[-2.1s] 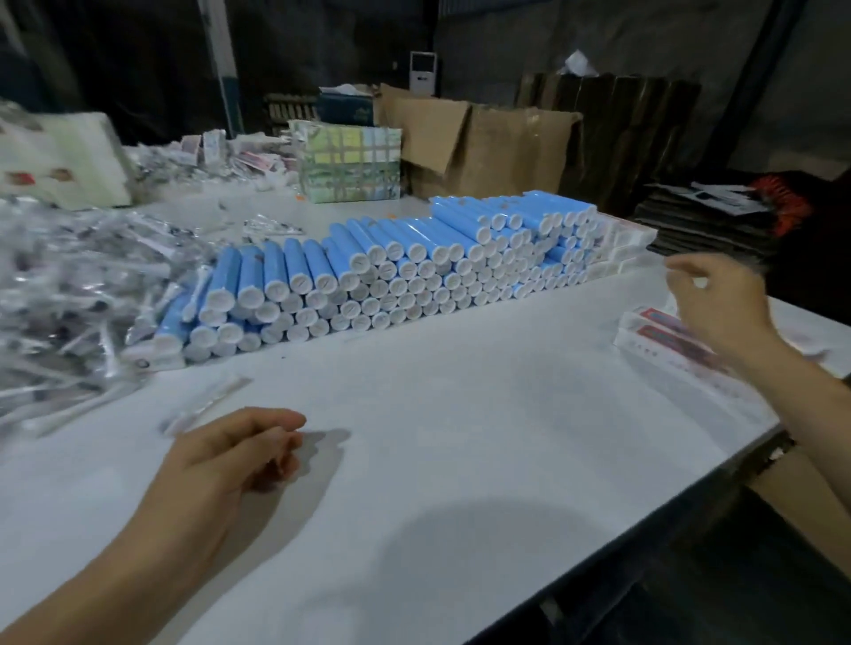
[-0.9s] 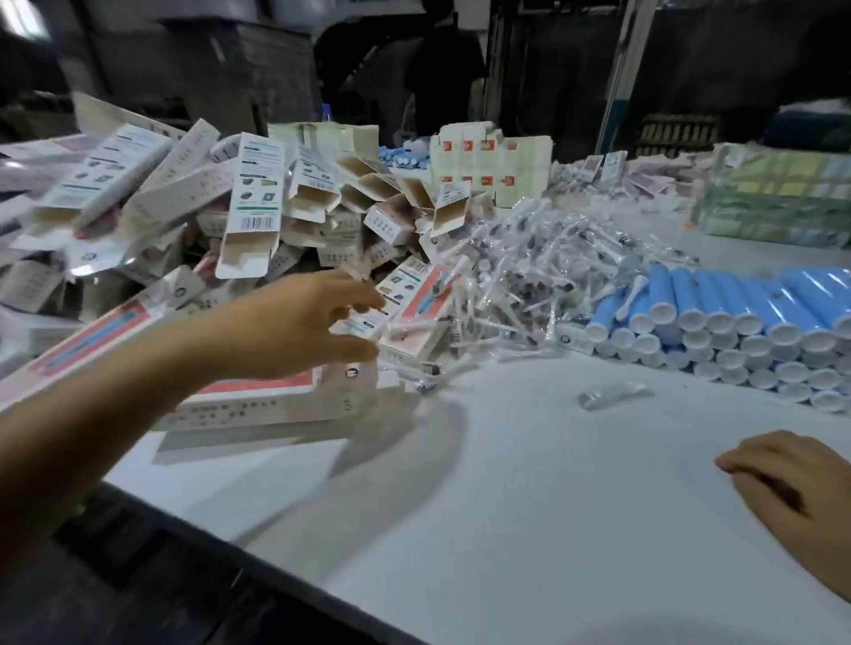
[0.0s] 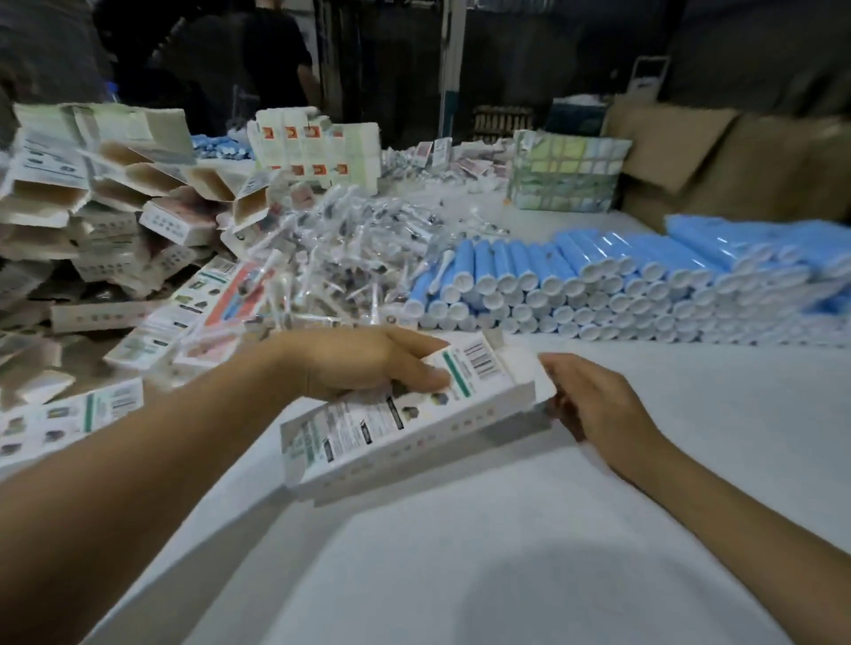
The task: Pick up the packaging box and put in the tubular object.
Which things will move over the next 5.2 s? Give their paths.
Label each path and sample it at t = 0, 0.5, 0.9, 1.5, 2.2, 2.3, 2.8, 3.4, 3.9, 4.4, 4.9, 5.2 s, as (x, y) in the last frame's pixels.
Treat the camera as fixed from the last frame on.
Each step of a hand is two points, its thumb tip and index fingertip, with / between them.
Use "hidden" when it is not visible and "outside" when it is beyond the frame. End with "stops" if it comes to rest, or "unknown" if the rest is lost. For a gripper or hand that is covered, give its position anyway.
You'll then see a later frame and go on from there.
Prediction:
white printed toothbrush box: (410, 412) (451, 413) (446, 437) (449, 437) (433, 414) (435, 415) (461, 446) (431, 416) (432, 411) (419, 399) (431, 412) (433, 414)
wrapped white brush head: (438, 361) (438, 361) (438, 361) (438, 361) (438, 361) (438, 361) (410, 371) (569, 359) hidden hidden hidden hidden
left hand: (444, 389)/(477, 372) (514, 453)/(490, 356) (479, 473)/(468, 396) (496, 467)/(477, 393) (500, 415)/(470, 340) (498, 421)/(473, 345) (506, 443)/(492, 367) (500, 420)/(473, 342) (503, 410)/(476, 332) (481, 396)/(449, 329) (495, 426)/(466, 354) (494, 427)/(462, 360)
right hand: (552, 365)/(527, 369) (540, 385)/(530, 380) (585, 230)/(586, 254) (551, 211)/(581, 170) (590, 356)/(562, 373) (599, 343)/(571, 355) (410, 364)/(410, 367) (596, 343)/(612, 335) (549, 337)/(519, 336) (539, 363)/(522, 354) (516, 364)/(515, 357) (518, 366)/(509, 380)

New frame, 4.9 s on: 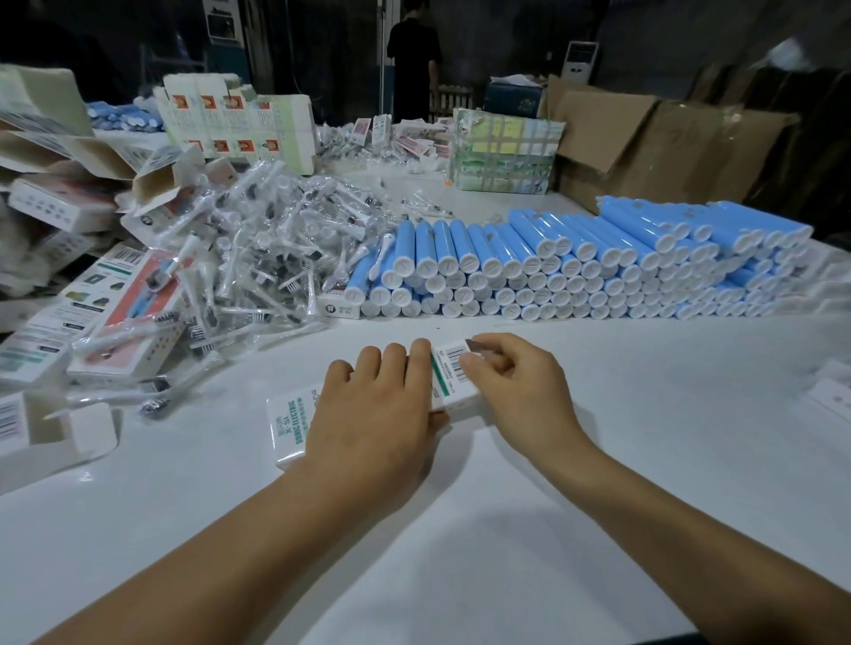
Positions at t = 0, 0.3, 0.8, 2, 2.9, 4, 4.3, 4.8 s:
white printed toothbrush box: (379, 403) (380, 405) (385, 394) (391, 400) (376, 399) (370, 368) (374, 377) (642, 263)
left hand: (442, 414)/(410, 342) (441, 415)/(407, 348) (457, 399)/(409, 342) (445, 409)/(412, 343) (440, 401)/(401, 327) (345, 294)/(388, 315) (347, 307)/(392, 325) (473, 424)/(474, 419)
right hand: (461, 350)/(460, 343) (463, 352)/(454, 367) (463, 344)/(452, 339) (488, 363)/(470, 329) (474, 358)/(462, 329) (398, 403)/(388, 353) (391, 414)/(389, 347) (681, 305)/(679, 264)

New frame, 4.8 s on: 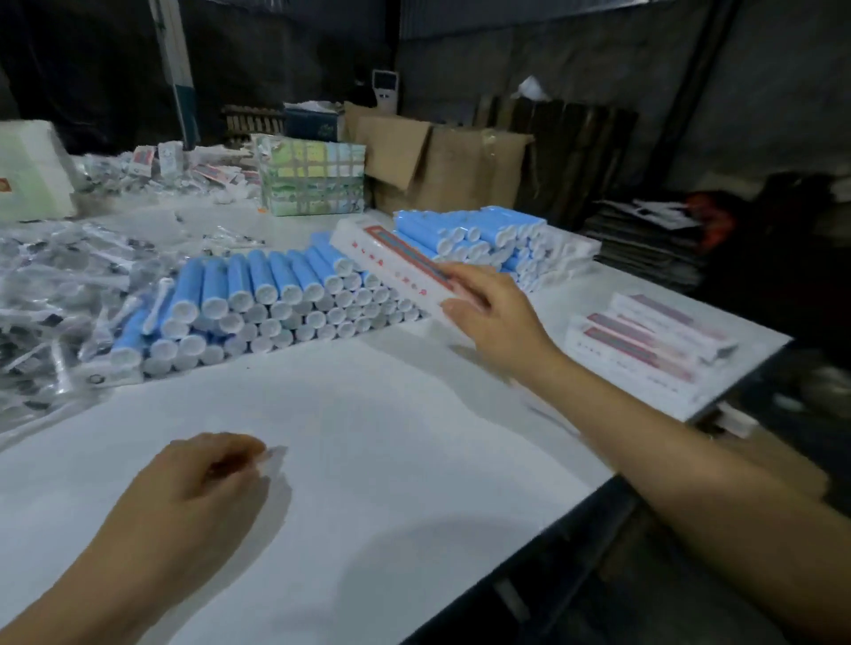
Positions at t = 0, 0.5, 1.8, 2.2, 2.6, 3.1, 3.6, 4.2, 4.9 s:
white printed toothbrush box: (406, 270) (651, 325) hidden hidden hidden hidden hidden hidden hidden
white printed toothbrush box: outside outside outside outside (27, 509) (209, 432) (223, 471) (228, 483) (190, 455)
blue toothbrush handle tube: hidden hidden hidden hidden hidden hidden hidden (380, 204) (305, 401)
left hand: (273, 463)/(275, 457) (244, 527)/(260, 485) (131, 429)/(151, 399) unknown
right hand: (440, 300)/(435, 266) (669, 333)/(670, 319) (300, 445)/(270, 452) unknown

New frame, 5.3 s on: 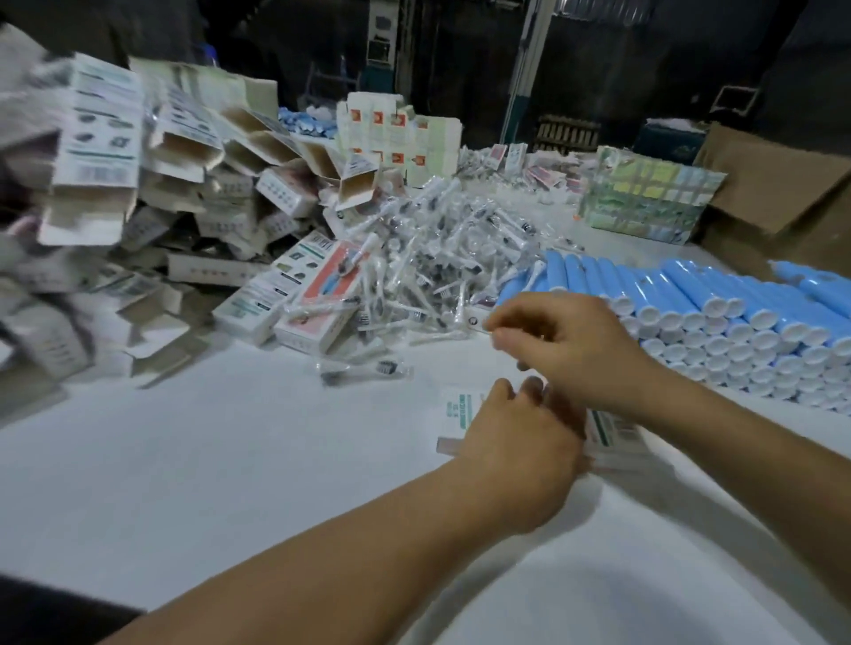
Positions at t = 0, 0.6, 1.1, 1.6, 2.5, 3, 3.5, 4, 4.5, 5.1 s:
white printed toothbrush box: (539, 428) (544, 431) (540, 428) (525, 411) (537, 415) (537, 428) (568, 425) (566, 429) (569, 434) (560, 427)
wrapped white brush head: (364, 370) (492, 293) (683, 450) hidden hidden hidden hidden hidden hidden hidden
left hand: (580, 437)/(569, 392) (572, 457)/(561, 406) (607, 461)/(567, 411) (586, 437)/(557, 375) (584, 443)/(559, 379) (592, 462)/(568, 392) (636, 443)/(583, 380) (607, 467)/(583, 388) (616, 473)/(595, 394) (627, 474)/(592, 390)
right hand: (490, 328)/(480, 333) (526, 300)/(521, 303) (747, 466)/(740, 462) (726, 414)/(728, 400) (650, 419)/(670, 372) (646, 417)/(639, 421) (662, 403)/(634, 383) (687, 408)/(637, 400) (683, 428)/(661, 389) (656, 421)/(659, 378)

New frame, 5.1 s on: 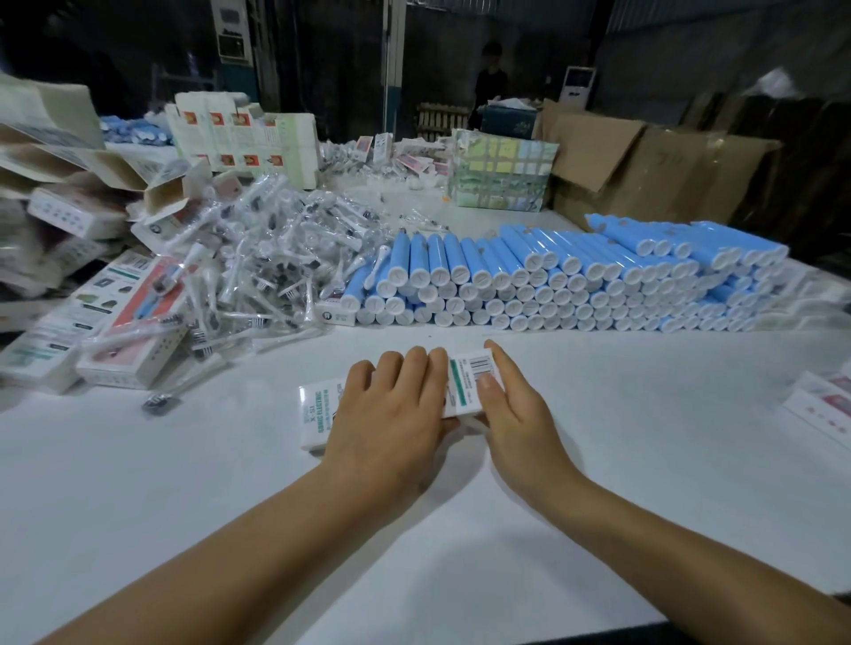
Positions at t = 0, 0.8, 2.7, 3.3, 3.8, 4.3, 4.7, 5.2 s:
white printed toothbrush box: (402, 399) (387, 393) outside hidden hidden hidden hidden hidden
white printed toothbrush box: hidden hidden hidden outside outside (108, 234) (278, 291) (464, 354)
left hand: (462, 426)/(423, 358) (450, 389)/(416, 327) (423, 409)/(445, 405) (454, 433)/(480, 439) (238, 275)/(261, 280) unknown
right hand: (477, 373)/(479, 333) (474, 369)/(458, 346) outside/(850, 340) (464, 401)/(448, 402) (455, 399)/(447, 409) unknown

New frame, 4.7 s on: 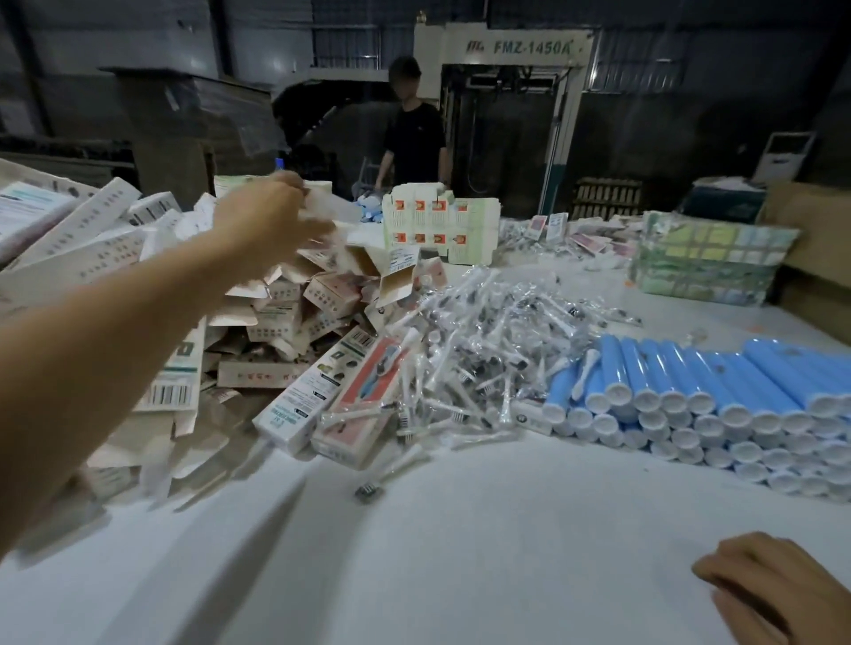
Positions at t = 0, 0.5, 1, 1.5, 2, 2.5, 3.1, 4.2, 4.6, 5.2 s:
white printed toothbrush box: (519, 414) (767, 554) (749, 606) (693, 546) (613, 568) (624, 580) (635, 564) stops
blue toothbrush handle tube: hidden hidden hidden hidden hidden outside outside (800, 620) stops
wrapped white brush head: (392, 472) (392, 472) (392, 472) (392, 472) (392, 472) (392, 472) (392, 472) (392, 472) (392, 472) (733, 437)

